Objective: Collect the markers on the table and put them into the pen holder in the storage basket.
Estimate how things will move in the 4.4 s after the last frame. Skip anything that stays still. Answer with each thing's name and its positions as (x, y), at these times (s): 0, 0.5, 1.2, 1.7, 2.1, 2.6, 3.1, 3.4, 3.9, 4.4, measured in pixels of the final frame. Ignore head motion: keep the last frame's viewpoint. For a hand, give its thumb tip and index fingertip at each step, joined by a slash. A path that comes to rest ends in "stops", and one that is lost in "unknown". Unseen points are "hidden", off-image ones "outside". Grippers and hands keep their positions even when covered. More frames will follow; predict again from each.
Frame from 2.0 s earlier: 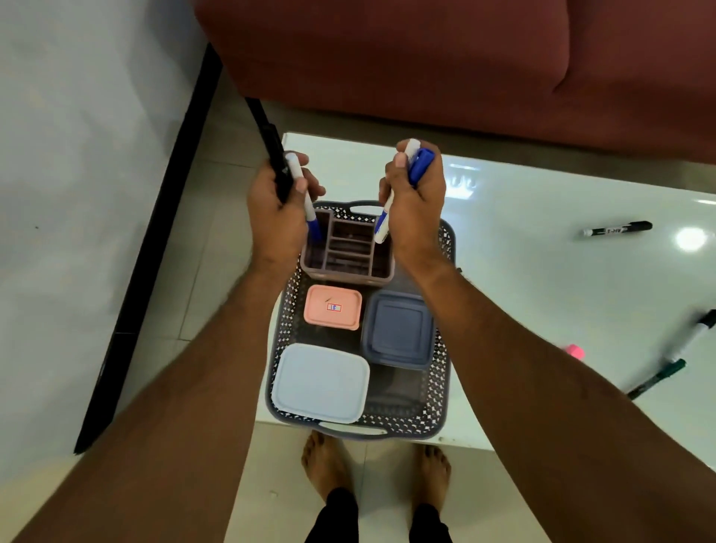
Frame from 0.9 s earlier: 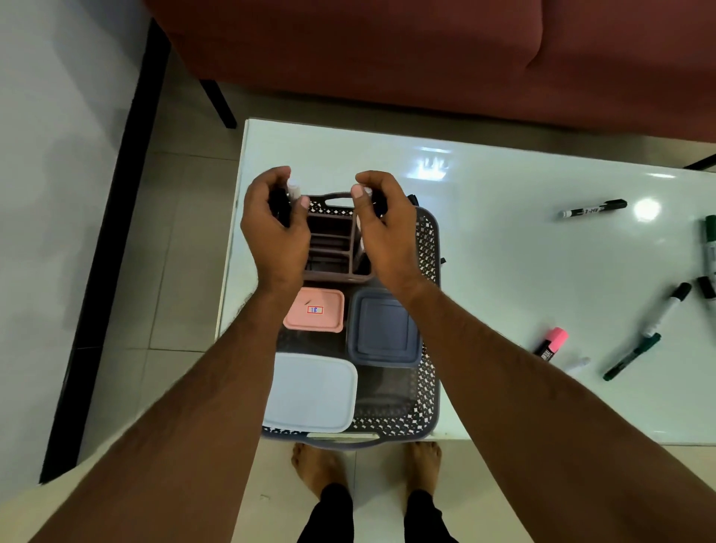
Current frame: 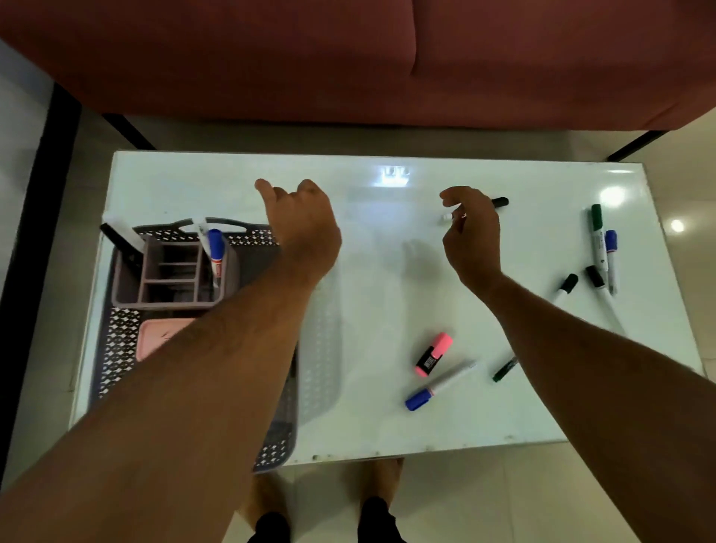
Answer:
black-capped white marker: (479, 208) (482, 208) (542, 272) (537, 339) (539, 338) (511, 233) (270, 226) (172, 238) (197, 250) (175, 271)
black marker: hidden hidden (474, 348) (464, 372) (465, 363) (417, 245) (100, 213) outside (32, 256) (73, 275)
blue-capped white marker: (440, 385) (440, 385) hidden hidden hidden (432, 248) (109, 198) outside (42, 246) hidden
slim dark green marker: (507, 368) (507, 368) (507, 368) (513, 365) (510, 348) (497, 241) (270, 206) (177, 227) (206, 241) hidden
left hand: (320, 220)/(300, 204) (323, 219)/(311, 207) (506, 367)/(481, 347) (461, 380)/(473, 364) (471, 376)/(468, 365) (421, 252)/(424, 243) (131, 196)/(141, 187) outside (71, 239)/(77, 238) (92, 248)/(106, 246)
right hand: (472, 236)/(446, 203) (484, 230)/(464, 216) (501, 290)/(511, 281) (535, 376)/(517, 355) (524, 348)/(513, 343) (495, 243)/(487, 226) (267, 217)/(257, 192) (172, 237)/(165, 214) (199, 249)/(202, 232) (182, 249)/(198, 229)

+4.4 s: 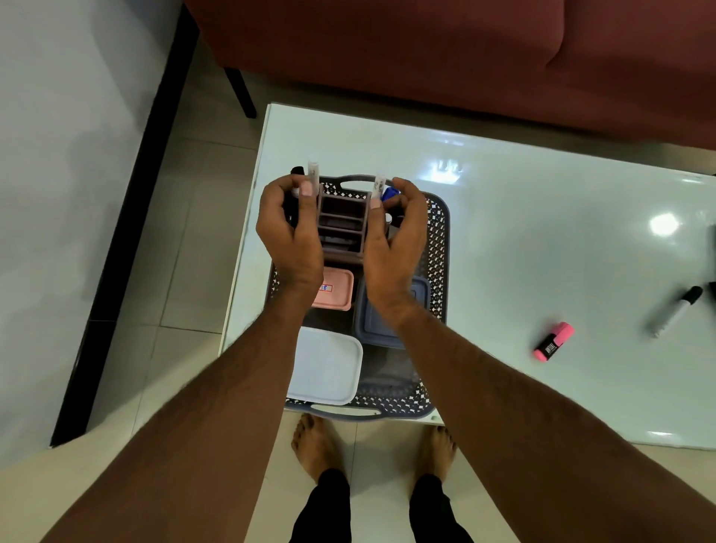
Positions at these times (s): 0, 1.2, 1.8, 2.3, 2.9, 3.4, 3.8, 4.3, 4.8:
black-capped white marker: (678, 311) (678, 311) (678, 311) (675, 292) (689, 248) outside (711, 232) (623, 189) (455, 124)
black-capped white marker: outside outside outside (706, 308) outside outside outside (705, 209) (544, 105)
green-capped white marker: outside outside outside outside outside outside outside (638, 186) (472, 112)
blue-capped white marker: outside outside outside outside outside outside outside (713, 199) (537, 101)
left hand: (304, 186)/(306, 188) (497, 186)/(482, 164) (705, 304)/(679, 298) (682, 308)/(677, 305) (713, 257)/(694, 253) outside outside/(714, 237) (647, 215)/(638, 189) (481, 130)/(467, 109)
right hand: (376, 201)/(390, 184) (575, 245)/(571, 229) outside outside outside outside outside (697, 221)/(702, 205) (523, 124)/(535, 96)

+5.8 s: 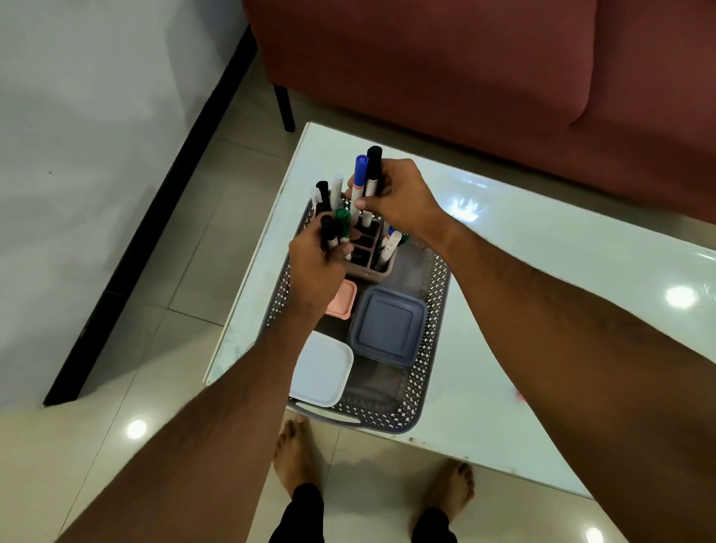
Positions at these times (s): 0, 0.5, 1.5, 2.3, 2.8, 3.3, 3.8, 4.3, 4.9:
black-capped white marker: (330, 235) (348, 239) (346, 246) stops
black-capped white marker: (371, 183) (374, 195) (375, 207) stops
green-capped white marker: (343, 231) (371, 247) (370, 253) stops
blue-capped white marker: (358, 187) (341, 209) stops
pink highlighter: (520, 396) (520, 396) (520, 396) (522, 361) (451, 217) (364, 220) (362, 235) (352, 235) (342, 235)
left hand: (346, 249)/(347, 226) (356, 249)/(348, 216) (546, 355)/(535, 325) (541, 389)/(533, 376) (465, 238)/(464, 219) (339, 241)/(339, 219) (346, 237)/(349, 215) (370, 243)/(362, 230) (296, 234)/(278, 215)
right hand: (359, 206)/(361, 187) (372, 211)/(365, 180) (572, 351)/(582, 345) (540, 364)/(550, 349) (480, 218)/(491, 199) (368, 214)/(364, 198) (369, 216)/(359, 218) (390, 231)/(379, 224) (435, 261)/(466, 240)

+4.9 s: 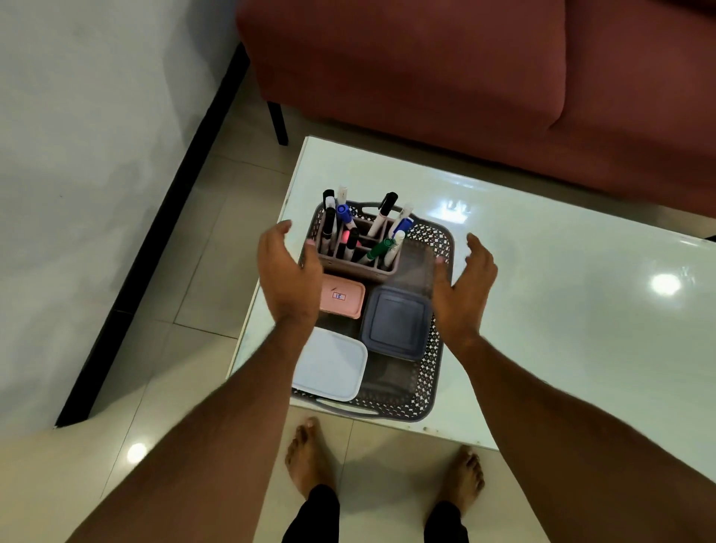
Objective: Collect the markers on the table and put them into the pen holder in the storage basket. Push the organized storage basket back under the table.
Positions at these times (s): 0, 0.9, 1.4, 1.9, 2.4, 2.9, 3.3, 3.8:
gray perforated storage basket: (365, 311) (367, 311) (381, 347) (382, 428) outside outside outside (322, 528)
left hand: (310, 240)/(292, 224) (300, 295)/(308, 271) (310, 332)/(321, 303) (301, 405)/(317, 373) (232, 521)/(250, 485) outside outside (261, 520)/(275, 486)
right hand: (438, 258)/(465, 237) (434, 325)/(439, 294) (453, 345)/(448, 317) (461, 418)/(455, 386) (407, 540)/(404, 503) outside outside (384, 532)/(378, 505)

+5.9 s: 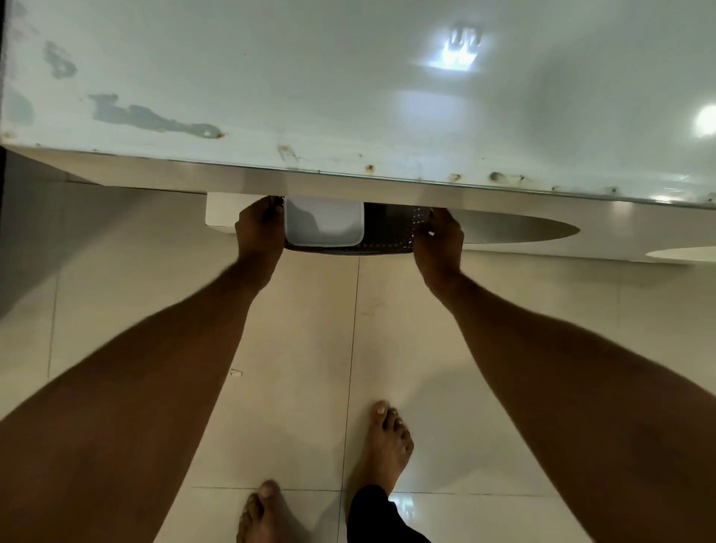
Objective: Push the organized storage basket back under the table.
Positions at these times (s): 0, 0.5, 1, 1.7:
gray perforated storage basket: (352, 224) (351, 215) (345, 210) (346, 205)
left hand: (280, 210)/(290, 215) (276, 190)/(276, 187) (290, 182)/(278, 178) (320, 221)/(291, 194)
right hand: (423, 235)/(414, 227) (412, 230)/(407, 220) (405, 219)/(410, 212) (356, 249)/(383, 206)

